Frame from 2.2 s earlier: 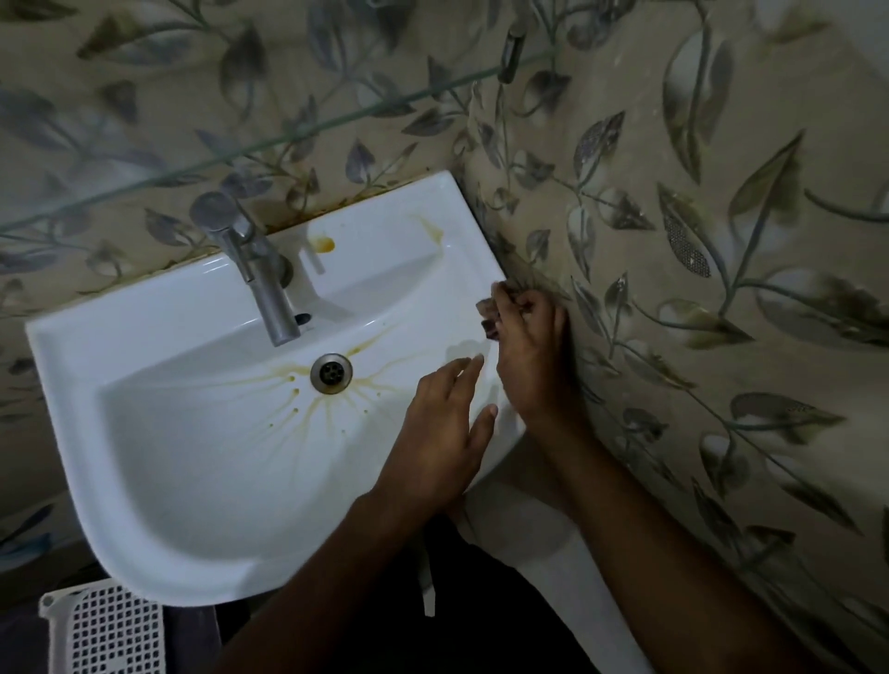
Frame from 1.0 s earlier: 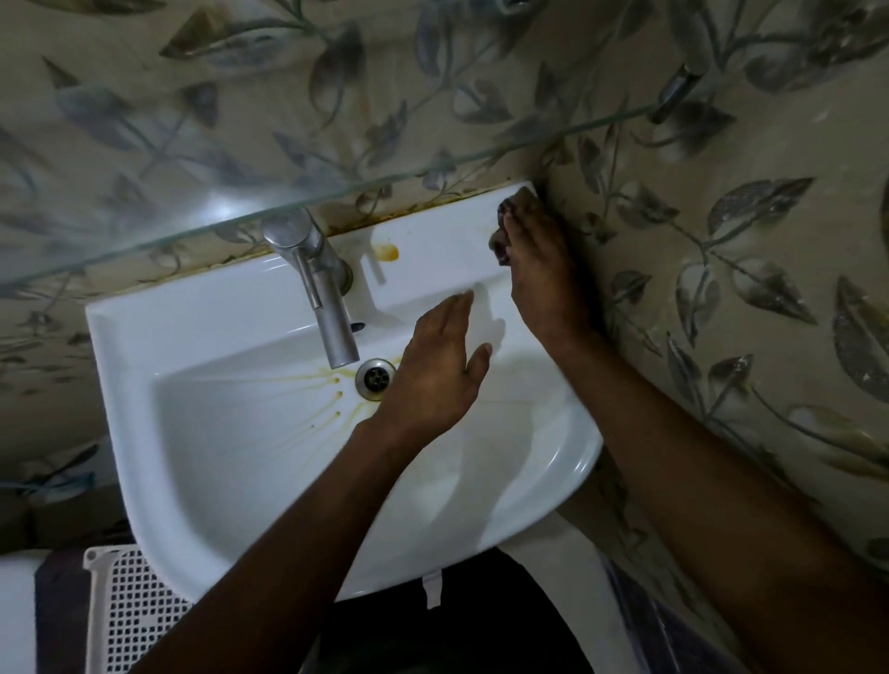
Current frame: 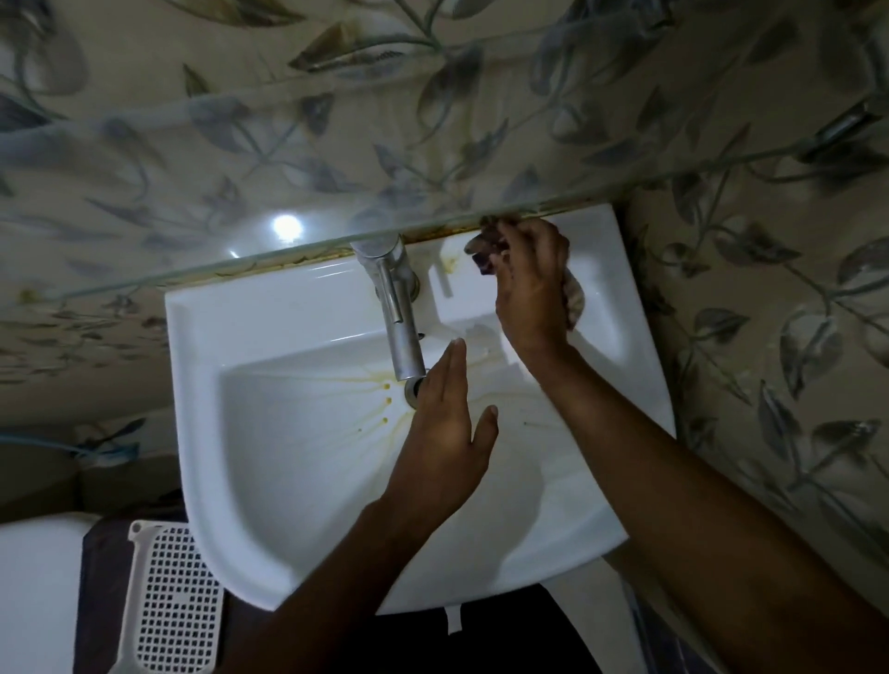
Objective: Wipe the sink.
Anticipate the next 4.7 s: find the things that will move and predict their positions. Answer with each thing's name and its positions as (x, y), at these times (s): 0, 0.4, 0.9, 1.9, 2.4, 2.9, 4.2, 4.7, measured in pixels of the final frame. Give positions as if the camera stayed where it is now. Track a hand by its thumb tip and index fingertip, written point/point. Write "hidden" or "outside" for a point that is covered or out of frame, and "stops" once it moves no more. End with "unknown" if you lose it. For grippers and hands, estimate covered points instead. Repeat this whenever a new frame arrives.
brown plaid cloth: (508, 258) (463, 271) (466, 288) (474, 264) (518, 259) (544, 256) (354, 333) (256, 368)
left hand: (493, 405)/(460, 338) (468, 420)/(435, 356) (460, 426)/(427, 362) (472, 424)/(444, 358) (483, 391)/(453, 322) (488, 395)/(460, 329) (356, 449)/(313, 396) (280, 477)/(244, 428)
right hand: (508, 262)/(509, 230) (461, 265)/(443, 241) (463, 276)/(442, 260) (467, 278)/(472, 241) (515, 284)/(527, 242) (541, 282)/(561, 237) (358, 373)/(345, 331) (276, 396)/(239, 367)

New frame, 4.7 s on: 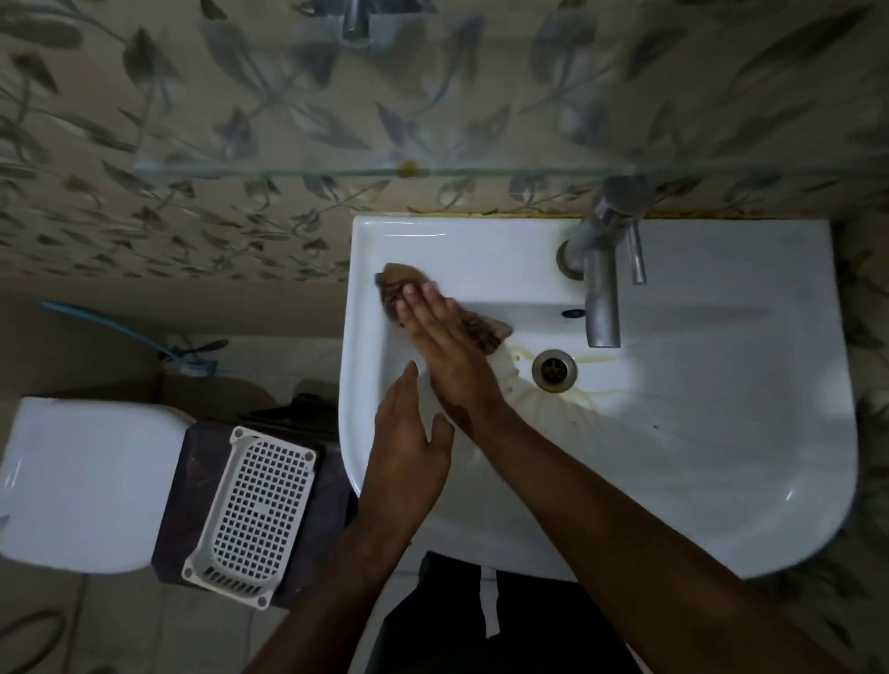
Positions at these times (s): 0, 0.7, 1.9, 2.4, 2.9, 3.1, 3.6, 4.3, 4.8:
brown plaid cloth: (428, 306) (402, 363) (580, 482) (633, 485) (675, 479) (721, 452) (764, 398) (754, 411) (791, 368)
left hand: (438, 413)/(412, 359) (387, 402)/(386, 348) (487, 482)/(495, 450) (504, 484)/(512, 455) (586, 519)/(593, 474) (612, 508)/(614, 459) (637, 484)/(645, 432) (680, 453)/(676, 399) (715, 426)/(706, 372)
right hand: (441, 337)/(411, 301) (392, 381)/(391, 360) (542, 487)/(531, 455) (604, 503)/(579, 469) (636, 503)/(614, 469) (685, 491)/(665, 452) (749, 433)/(716, 414) (746, 473)/(709, 438) (768, 409)/(742, 387)

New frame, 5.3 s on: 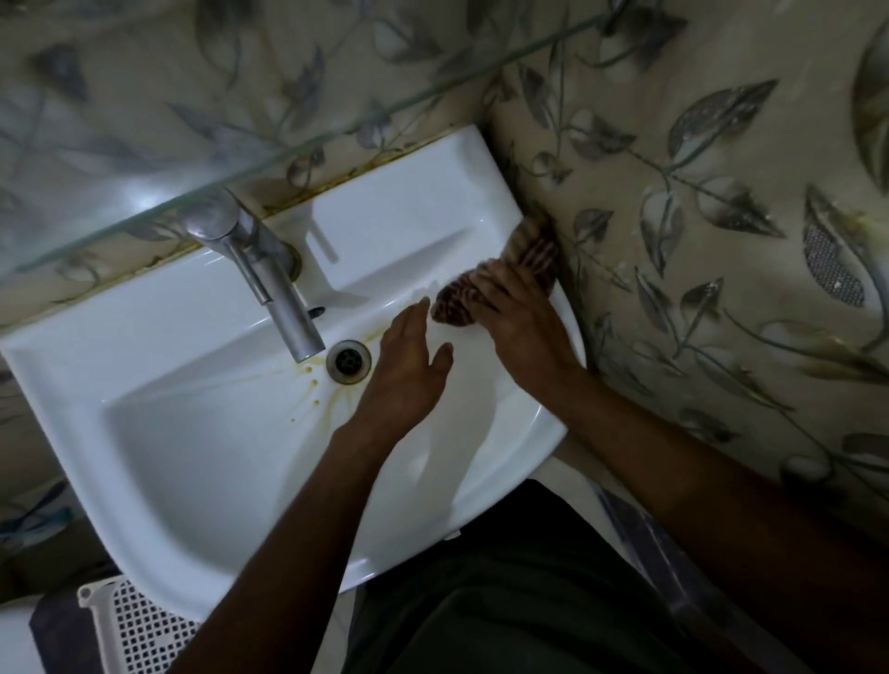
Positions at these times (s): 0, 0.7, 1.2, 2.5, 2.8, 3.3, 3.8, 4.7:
brown plaid cloth: (500, 271) (471, 262) (403, 357) (393, 422) (417, 386) (358, 430) (296, 411) (274, 388)
left hand: (447, 343)/(423, 296) (399, 389)/(377, 346) (371, 418)/(351, 376) (340, 480)/(313, 432) (333, 488)/(304, 440) (301, 503)/(267, 457) (265, 494)/(224, 448) (232, 469)/(196, 426)
right hand: (491, 307)/(477, 289) (453, 274)/(448, 271) (423, 374)/(397, 359) (397, 441)/(375, 422) (416, 405)/(408, 380) (362, 452)/(362, 435) (284, 420)/(297, 420) (276, 410)/(254, 369)

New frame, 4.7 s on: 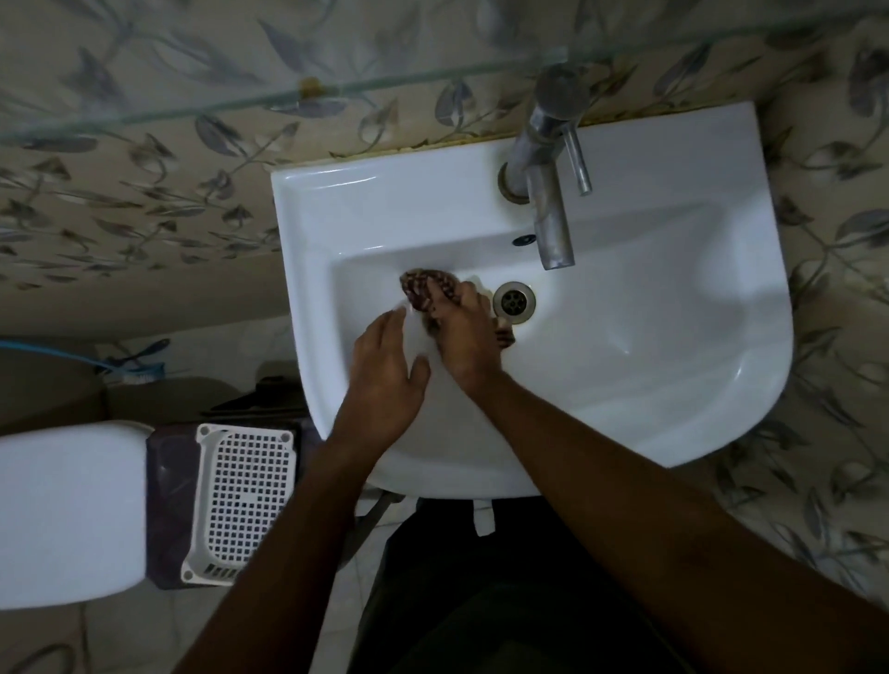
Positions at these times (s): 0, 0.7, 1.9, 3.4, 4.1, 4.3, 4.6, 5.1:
brown plaid cloth: (444, 302) (444, 303) (630, 289) (478, 299) (393, 335) (358, 354) (333, 286) (333, 300)
left hand: (421, 353)/(399, 304) (443, 339)/(425, 294) (498, 330)/(482, 287) (445, 355)/(429, 309) (349, 338)/(331, 292) (314, 334)/(302, 293) (306, 345)/(292, 302) (300, 345)/(285, 301)
right hand: (440, 322)/(434, 277) (435, 323)/(429, 292) (615, 301)/(618, 266) (466, 310)/(466, 297) (405, 342)/(398, 339) (364, 365)/(355, 361) (345, 301)/(338, 284) (342, 320)/(338, 301)

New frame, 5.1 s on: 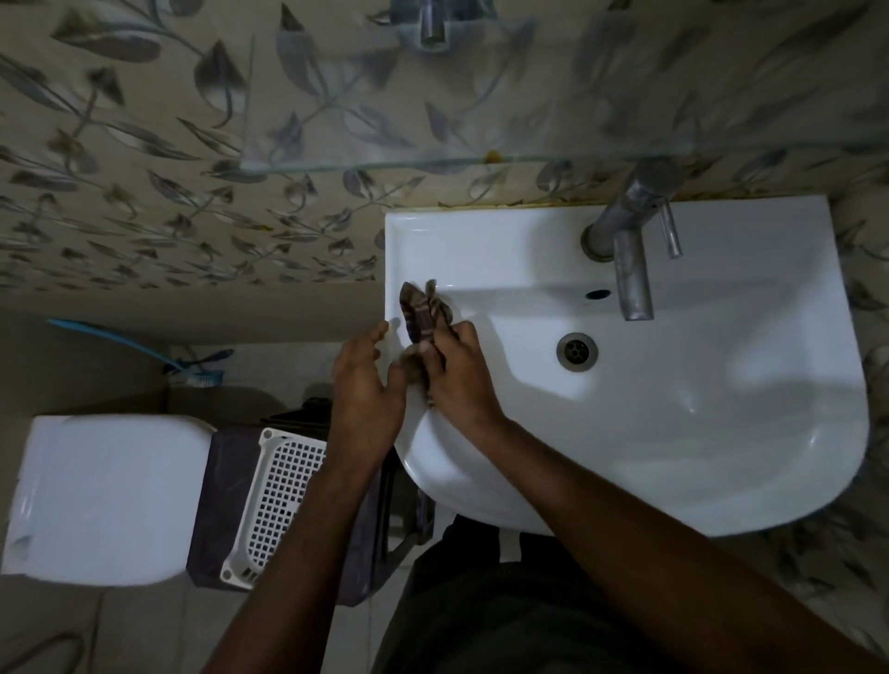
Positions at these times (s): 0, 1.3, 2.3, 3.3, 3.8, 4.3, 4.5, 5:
brown plaid cloth: (424, 327) (413, 428) (521, 472) (754, 433) (775, 446) (765, 465) (781, 447) (819, 406)
left hand: (396, 361)/(390, 320) (380, 379)/(376, 337) (447, 419)/(449, 378) (621, 446)/(631, 414) (698, 459)/(710, 412) (735, 462)/(749, 413) (729, 452)/(741, 404) (703, 429)/(707, 380)
right hand: (430, 345)/(427, 328) (414, 436)/(405, 422) (520, 476)/(523, 478) (708, 461)/(719, 447) (746, 463)/(749, 428) (764, 477)/(769, 441) (772, 443)/(772, 437) (835, 422)/(833, 396)

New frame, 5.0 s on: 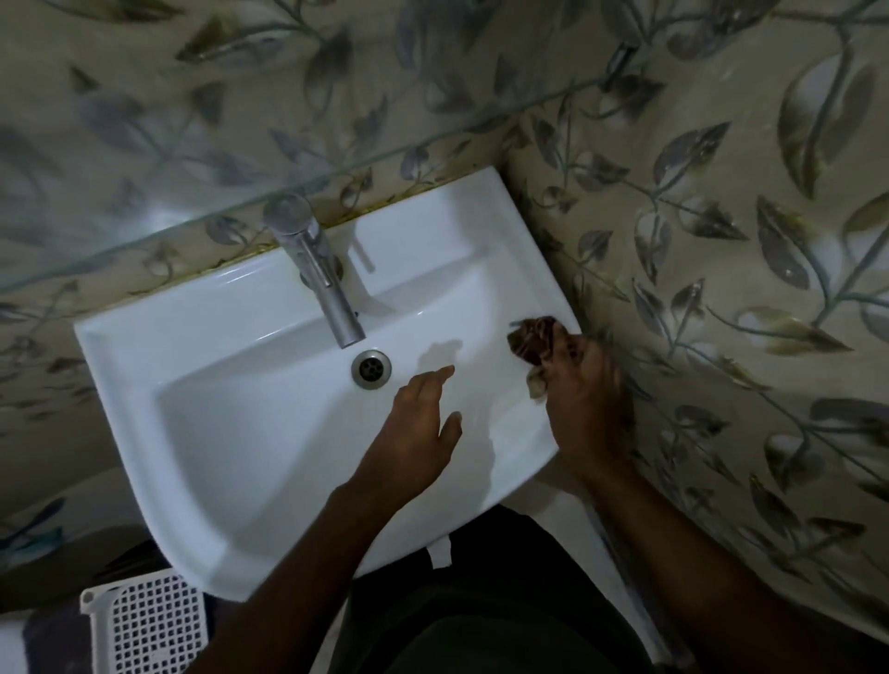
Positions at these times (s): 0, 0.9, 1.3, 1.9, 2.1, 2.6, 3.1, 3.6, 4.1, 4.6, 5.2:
brown plaid cloth: (545, 347) (478, 197) (503, 284) (460, 365) (410, 420) (382, 470) (316, 514) (225, 538) (159, 520) (144, 476) (236, 532)
left hand: (457, 412)/(450, 364) (474, 371)/(459, 325) (454, 397)/(439, 356) (400, 424)/(377, 386) (380, 451)/(361, 417) (329, 487)/(312, 451) (261, 524)/(243, 487) (198, 573)/(172, 536) (150, 582)/(109, 544) (136, 560)/(108, 524) (152, 538)/(125, 498)
right hand: (557, 357)/(553, 334) (485, 211)/(494, 193) (519, 307)/(510, 272) (452, 391)/(440, 357) (383, 443)/(385, 443) (376, 485)/(382, 500) (306, 525)/(312, 536) (241, 549)/(237, 551) (181, 535)/(158, 507) (166, 485)/(156, 457) (240, 521)/(208, 537)

